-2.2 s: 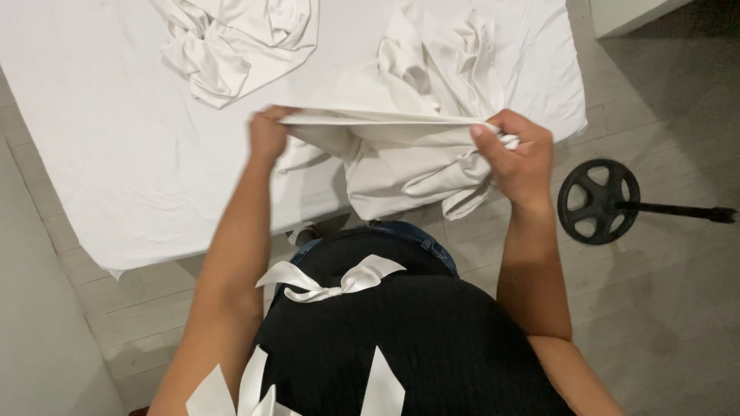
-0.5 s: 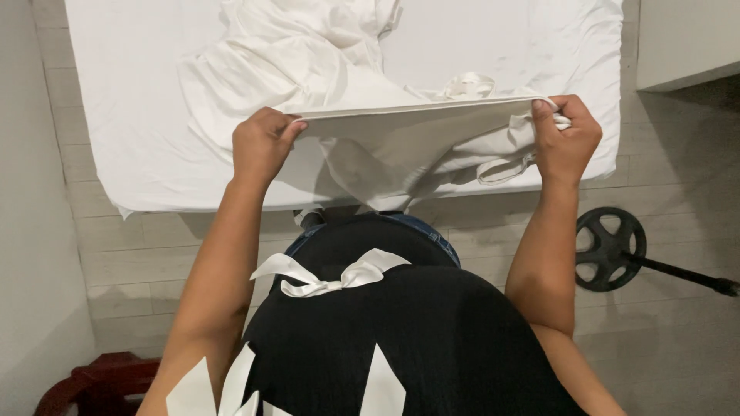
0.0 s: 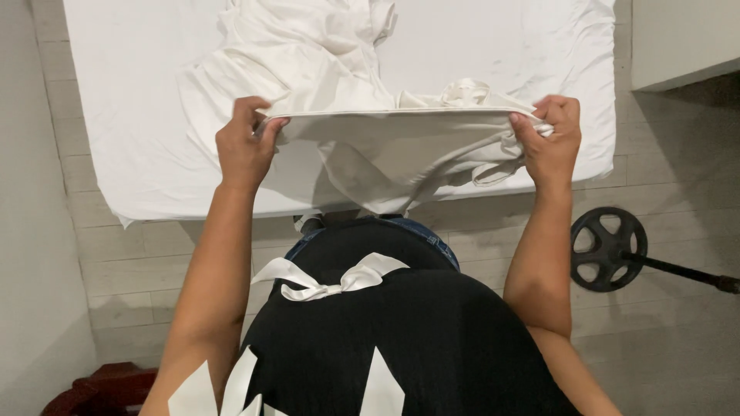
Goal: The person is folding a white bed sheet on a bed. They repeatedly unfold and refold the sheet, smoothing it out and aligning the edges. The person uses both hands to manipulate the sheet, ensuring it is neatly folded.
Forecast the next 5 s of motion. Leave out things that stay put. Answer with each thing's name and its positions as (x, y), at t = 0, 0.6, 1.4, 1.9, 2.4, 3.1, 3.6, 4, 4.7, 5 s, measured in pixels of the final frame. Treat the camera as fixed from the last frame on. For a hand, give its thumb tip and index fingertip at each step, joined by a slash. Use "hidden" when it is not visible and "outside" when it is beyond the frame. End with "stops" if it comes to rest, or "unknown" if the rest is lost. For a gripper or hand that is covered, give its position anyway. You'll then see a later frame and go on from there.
white bed sheet: (370, 121) (343, 110) (349, 122) (364, 119) (369, 115) (357, 133) (370, 147) (373, 143) (375, 130) (382, 126)
left hand: (285, 117)/(269, 110) (386, 143)/(390, 130) (315, 142)/(316, 142) (362, 139)/(337, 116) (260, 121)/(259, 127) (223, 109)/(210, 83) (390, 126)/(383, 125) (365, 129)/(374, 113) (357, 145)/(359, 133) (381, 141)/(370, 121)
right hand: (514, 116)/(530, 122) (402, 149)/(409, 144) (450, 119)/(455, 133) (436, 133)/(441, 146) (483, 127)/(485, 139) (495, 114)/(515, 135) (410, 124)/(426, 129) (406, 128)/(402, 118) (415, 101)/(413, 103) (414, 107)/(412, 105)

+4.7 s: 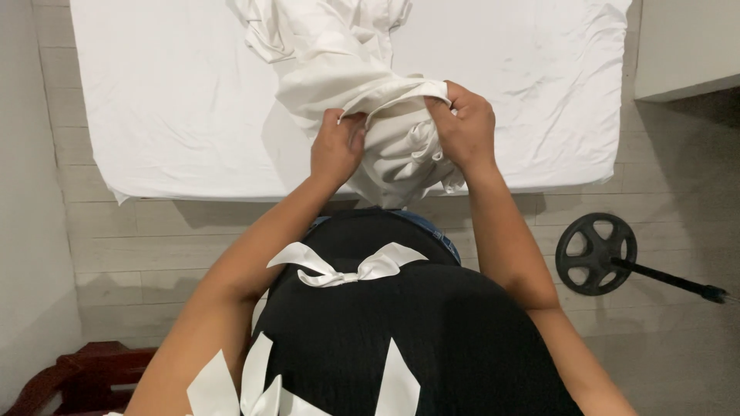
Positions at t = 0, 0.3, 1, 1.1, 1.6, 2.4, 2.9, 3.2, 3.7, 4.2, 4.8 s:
white bed sheet: (382, 121) (389, 117) (367, 127) (360, 124) (373, 128) (399, 115) (415, 121) (414, 119) (406, 121) (391, 130) (398, 127)
left hand: (361, 135)/(363, 124) (386, 133)/(375, 111) (295, 126)/(296, 125) (270, 95)/(271, 92) (308, 114)/(305, 123) (308, 135)/(307, 128) (369, 189)/(381, 172) (365, 180)/(382, 155) (315, 128)/(312, 129) (288, 135)/(272, 129) (302, 147)/(284, 143)
right hand: (428, 94)/(424, 96) (426, 100)/(424, 98) (448, 119)/(452, 127) (432, 130)/(438, 133) (462, 105)/(468, 126) (544, 88)/(533, 102) (546, 100)/(535, 112) (534, 102)/(528, 122) (541, 102)/(540, 129) (536, 107)/(538, 125) (542, 103)/(543, 123)

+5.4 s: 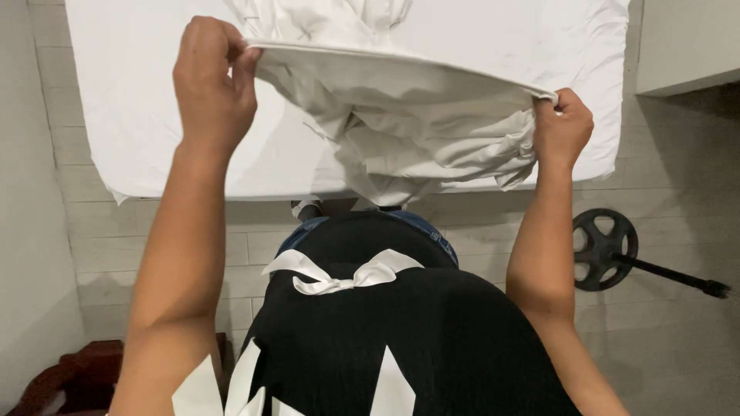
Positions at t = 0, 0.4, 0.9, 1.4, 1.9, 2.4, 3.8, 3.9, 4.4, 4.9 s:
white bed sheet: (405, 116) (402, 112) (392, 118) (388, 115) (381, 114) (389, 117) (400, 125) (400, 126) (382, 118) (364, 118)
left hand: (250, 49)/(237, 55) (281, 84)/(272, 68) (289, 81)/(278, 90) (252, 41)/(246, 46) (192, 11)/(191, 41) (368, 60)/(353, 52) (372, 125)/(368, 117) (351, 134)/(346, 121) (175, 81)/(123, 77) (240, 90)/(246, 85)
right hand: (543, 96)/(546, 107) (542, 100)/(546, 111) (539, 105)/(542, 113) (524, 110)/(525, 114) (497, 130)/(507, 134) (452, 81)/(473, 110) (463, 116)/(461, 114) (484, 113)/(480, 116) (598, 109)/(587, 122) (511, 90)/(513, 93)

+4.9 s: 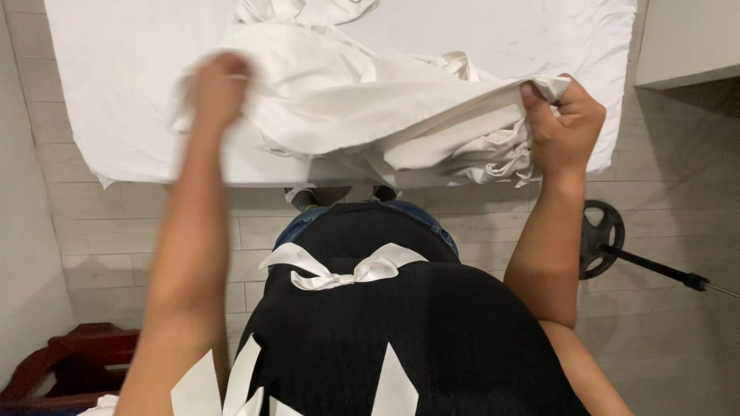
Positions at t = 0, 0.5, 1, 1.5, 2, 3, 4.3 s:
white bed sheet: (370, 110) (374, 99) (382, 97) (386, 104) (386, 103) (358, 105) (380, 109)
left hand: (240, 77)/(245, 72) (393, 124)/(402, 122) (384, 127)/(383, 122) (292, 67)/(291, 68) (343, 74)/(333, 91) (328, 111)/(339, 102) (319, 119)/(305, 115)
right hand: (526, 85)/(527, 89) (520, 90)/(518, 89) (527, 88)/(527, 87) (535, 86)/(536, 98) (574, 75)/(557, 116) (451, 94)/(458, 97) (500, 111)/(507, 113)

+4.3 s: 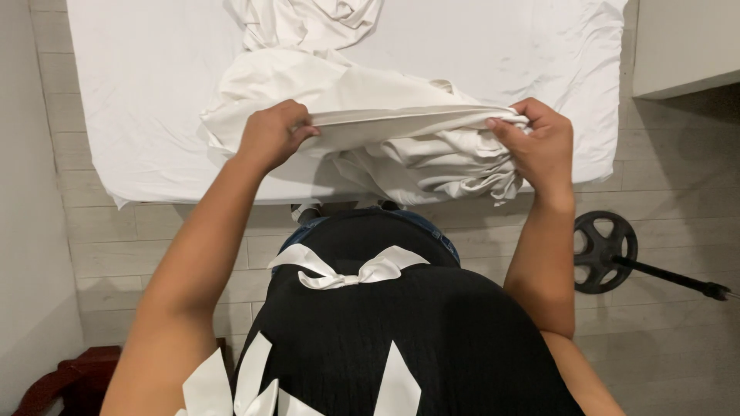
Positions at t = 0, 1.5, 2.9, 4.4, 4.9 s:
white bed sheet: (376, 121) (374, 127) (392, 110) (405, 112) (401, 115)
left hand: (319, 133)/(306, 129) (310, 111)/(310, 102) (380, 144)/(376, 138) (359, 122)/(361, 113) (318, 96)/(316, 86)
right hand: (490, 120)/(497, 121) (453, 112)/(462, 126) (499, 110)/(508, 114) (502, 116)/(509, 120) (524, 121)/(529, 121)

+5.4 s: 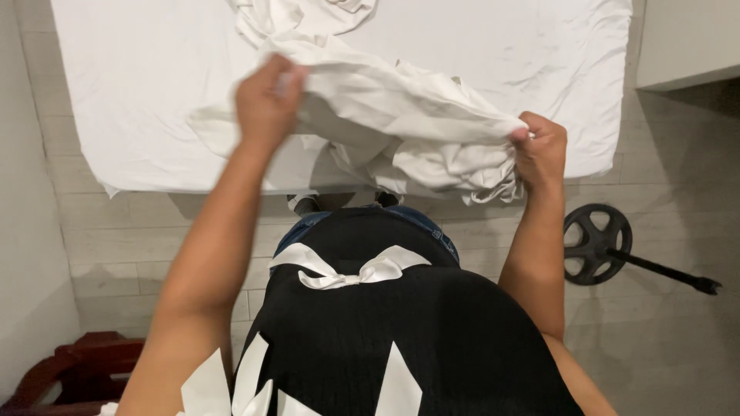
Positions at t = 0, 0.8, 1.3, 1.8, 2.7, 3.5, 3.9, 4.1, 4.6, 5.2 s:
white bed sheet: (387, 116) (400, 123) (397, 126) (370, 113) (369, 118) (350, 113) (380, 129) (369, 124) (362, 133) (368, 144)
left hand: (301, 71)/(293, 74) (294, 120)/(299, 111) (293, 117)/(299, 93) (444, 173)/(451, 85) (286, 82)/(252, 41) (414, 141)/(417, 84) (331, 56)/(331, 37) (310, 32)/(307, 14) (320, 97)/(306, 79) (407, 139)/(419, 126)
right hand: (507, 135)/(518, 151) (506, 108)/(508, 114) (500, 109)/(505, 106) (430, 115)/(440, 105) (444, 108)/(440, 110) (443, 100)/(443, 89) (520, 73)/(515, 69) (536, 66)/(529, 67) (501, 76)/(508, 67) (446, 123)/(456, 74)

